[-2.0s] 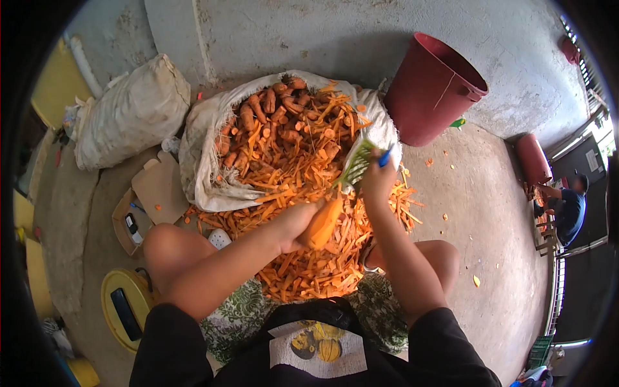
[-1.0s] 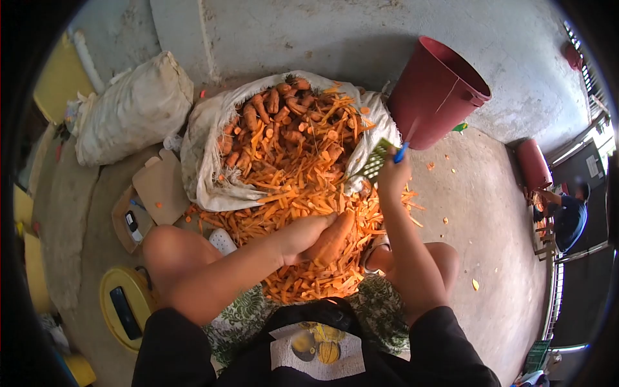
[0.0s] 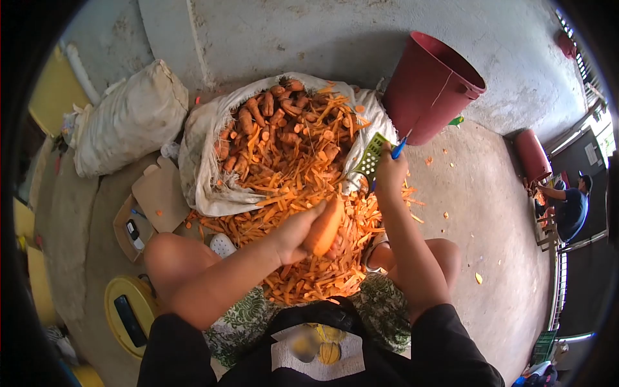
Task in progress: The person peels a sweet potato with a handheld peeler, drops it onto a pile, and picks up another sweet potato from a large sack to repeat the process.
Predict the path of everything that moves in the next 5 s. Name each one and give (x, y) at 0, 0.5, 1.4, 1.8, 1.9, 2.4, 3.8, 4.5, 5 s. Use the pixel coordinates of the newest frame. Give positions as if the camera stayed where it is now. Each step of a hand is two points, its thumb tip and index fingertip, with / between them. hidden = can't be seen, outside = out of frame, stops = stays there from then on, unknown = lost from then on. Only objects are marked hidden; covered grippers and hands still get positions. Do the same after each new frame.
green handheld peeler: (368, 162) (325, 196) (328, 194) (370, 163) (355, 171) (372, 162) (321, 234) (339, 241) (335, 239)
blue-handled knife: (402, 144) (356, 162) (366, 159) (409, 146) (398, 146) (406, 142) hidden (326, 199) (329, 196)
thick orange sweet potato: (325, 226) (319, 226) (320, 225) (327, 222) (321, 222) (334, 237) (321, 204) (302, 190) (309, 193)
left hand: (322, 201)/(338, 219) (316, 197)/(332, 204) (318, 195)/(333, 204) (325, 195)/(341, 212) (320, 192)/(337, 208) (331, 203)/(345, 226) (326, 221)/(332, 196) (310, 209)/(307, 183) (315, 210)/(313, 188)
right hand: (384, 143)/(376, 153) (339, 163)/(342, 175) (344, 162)/(345, 176) (388, 146)/(380, 156) (376, 148)/(367, 159) (390, 143)/(384, 154) (313, 209)/(313, 204) (331, 211)/(338, 208) (332, 209)/(338, 207)

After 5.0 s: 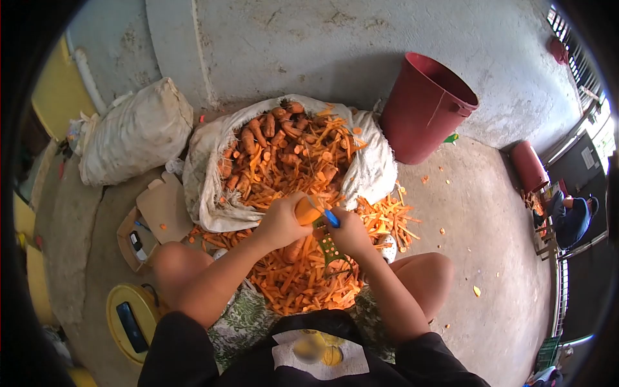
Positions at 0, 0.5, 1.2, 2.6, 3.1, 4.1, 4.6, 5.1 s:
green handheld peeler: (332, 252) (341, 231) (341, 245) (385, 204) (392, 186) (318, 203) (327, 193) (375, 172)
blue-handled knife: (326, 213) (351, 207) (342, 219) (396, 179) (431, 165) (346, 174) (364, 167) (408, 162)
thick orange sweet potato: (308, 210) (303, 223) hidden hidden hidden hidden hidden hidden
tapered orange sweet potato: (293, 249) (293, 249) (293, 249) (305, 240) (349, 227) (314, 230) (306, 224) (323, 237)
left hand: (313, 225)/(311, 206) (311, 247)/(312, 227) (285, 241)/(283, 223) (310, 248)/(302, 240) (356, 228)/(357, 218) (306, 203)/(322, 207) (306, 203)/(321, 213) (322, 216)/(336, 228)
right hand: (329, 225)/(334, 223) (345, 216)/(347, 224) (333, 230)/(329, 234) (386, 184)/(390, 187) (409, 164)/(403, 174) (333, 175)/(331, 187) (347, 167)/(338, 176) (390, 160)/(380, 166)

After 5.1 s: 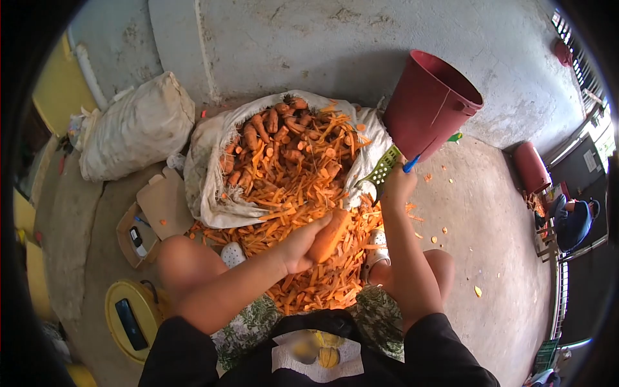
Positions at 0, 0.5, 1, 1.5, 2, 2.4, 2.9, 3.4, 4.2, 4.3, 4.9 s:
green handheld peeler: (381, 169) (370, 176) (333, 205) (332, 206) (361, 182) (349, 188) (328, 211) (345, 195) (327, 211) (332, 202) (407, 166)
blue-handled knife: (415, 160) (401, 163) (363, 179) (367, 182) (405, 166) (382, 169) (353, 186) (386, 174) (353, 187) (363, 176) (443, 155)
tapered orange sweet potato: (329, 235) (336, 236) (326, 235) (322, 235) (328, 232) (329, 235) (323, 239) (319, 230) (321, 239) (324, 233) (289, 181)
left hand: (327, 213)/(342, 226) (333, 211)/(348, 226) (320, 203)/(336, 215) (320, 201)/(335, 210) (328, 207)/(344, 219) (326, 207)/(343, 221) (322, 209)/(336, 214) (323, 205)/(336, 213) (319, 207)/(333, 214) (322, 207)/(334, 213) (294, 223)/(289, 224)
right hand: (396, 156)/(386, 162) (391, 159)/(382, 166) (354, 174)/(351, 179) (354, 175)/(350, 183) (386, 161)/(376, 168) (372, 163)/(367, 170) (342, 183)/(344, 188) (368, 167)/(360, 176) (343, 180)/(343, 187) (349, 173)/(348, 181) (418, 151)/(410, 156)

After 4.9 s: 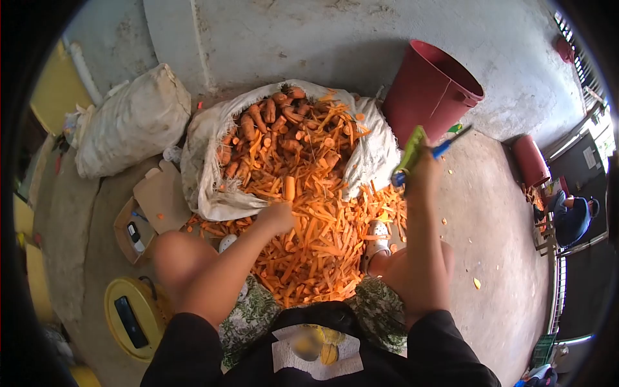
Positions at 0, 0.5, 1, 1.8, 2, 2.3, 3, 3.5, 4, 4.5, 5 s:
green handheld peeler: (409, 157) (409, 178) (387, 174) (377, 172) (376, 169) (381, 162) (332, 193) (326, 192) (327, 177) (373, 153) (347, 168)
blue-handled knife: (446, 146) (445, 155) (412, 151) (397, 152) (396, 150) (413, 145) (372, 157) (362, 160) (370, 150) (416, 140) (384, 149)
tapered orange sweet potato: (289, 189) (289, 189) (292, 159) (296, 125) (317, 111) (389, 106) (375, 258) (324, 215) (321, 202) (331, 211) (326, 208)
left hand: (293, 215)/(287, 215) (268, 195)/(263, 191) (282, 172)/(285, 165) (288, 168)/(285, 161) (307, 154)/(303, 147) (346, 143)/(343, 139) (317, 193)/(333, 199) (314, 192)/(329, 195) (315, 185)/(331, 194) (325, 192)/(341, 205) (323, 191)/(337, 200)
right hand: (420, 141)/(412, 147) (422, 155)/(417, 163) (396, 154)/(394, 160) (384, 153)/(384, 160) (384, 149)/(385, 158) (395, 144)/(388, 152) (348, 161)/(345, 172) (341, 162)/(343, 175) (350, 149)/(346, 156) (394, 136)/(385, 144) (372, 146)/(366, 154)

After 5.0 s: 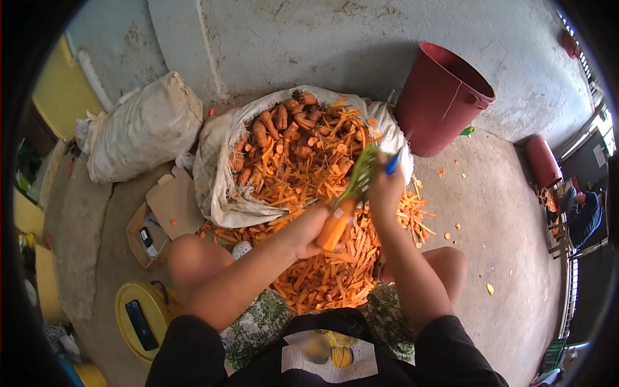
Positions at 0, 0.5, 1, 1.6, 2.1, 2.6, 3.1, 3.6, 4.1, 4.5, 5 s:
green handheld peeler: (359, 177) (353, 224) (345, 233) (345, 227) (337, 226) (336, 242) (336, 240) (351, 219) (332, 241) (439, 124) (455, 120)
blue-handled knife: (397, 157) (340, 188) (335, 198) (339, 197) (349, 171) (318, 202) (325, 201) (354, 196) (339, 195) (458, 108) (490, 94)
tapered orange sweet potato: (336, 224) (316, 195) (315, 197) (312, 223) (316, 198) (305, 194) (305, 189) (333, 240) (398, 153) (425, 112) hidden
left hand: (335, 201)/(350, 210) (324, 207)/(315, 191) (322, 208)/(312, 196) (335, 238)/(332, 219) (323, 210)/(318, 185) (316, 209)/(302, 193) (317, 205)/(300, 192) (335, 255)/(340, 232) (314, 236)/(313, 213) (298, 238)/(295, 217) (301, 235)/(296, 218)
right hand: (384, 155)/(379, 162) (347, 201)/(351, 200) (341, 214)/(342, 211) (336, 211)/(342, 213) (333, 189)/(325, 194) (329, 215)/(335, 214) (331, 215)/(336, 213) (350, 207)/(354, 214) (325, 214)/(319, 219) (441, 117)/(434, 115) (469, 96)/(456, 95)

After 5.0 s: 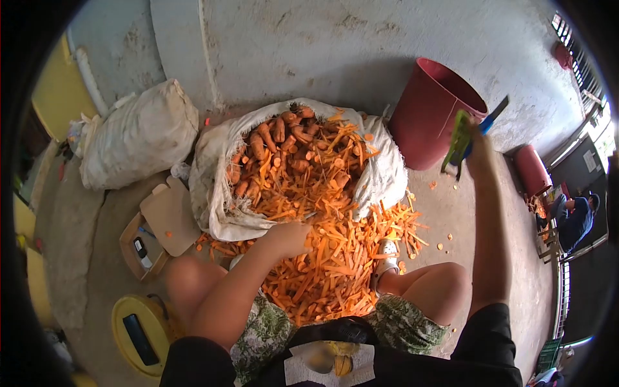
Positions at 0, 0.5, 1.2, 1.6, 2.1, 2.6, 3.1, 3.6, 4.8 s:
green handheld peeler: (457, 142) (400, 196) (398, 206) (404, 215) (411, 217) (407, 215) (409, 216) (408, 216) (405, 222)
blue-handled knife: (490, 119) (412, 169) (396, 186) (402, 196) (412, 196) (407, 196) (411, 197) (406, 195) (403, 204)
long unpeeled sweet potato: hidden hidden hidden hidden hidden hidden (294, 191) (288, 183) (270, 176)
left hand: (308, 251)/(302, 235) (284, 251)/(274, 255) (279, 198)/(277, 195) (338, 203)/(341, 190) (299, 199)/(290, 187) (323, 197)/(321, 185) (290, 198)/(289, 184) (292, 191)/(284, 179) (357, 202)/(358, 192)
right hand: (471, 121)/(459, 119) (402, 175)/(401, 183) (396, 194)/(398, 194) (401, 203)/(406, 204) (409, 203)/(412, 205) (404, 203)/(408, 204) (407, 204)/(410, 206) (404, 202)/(407, 203) (401, 210)/(405, 212)

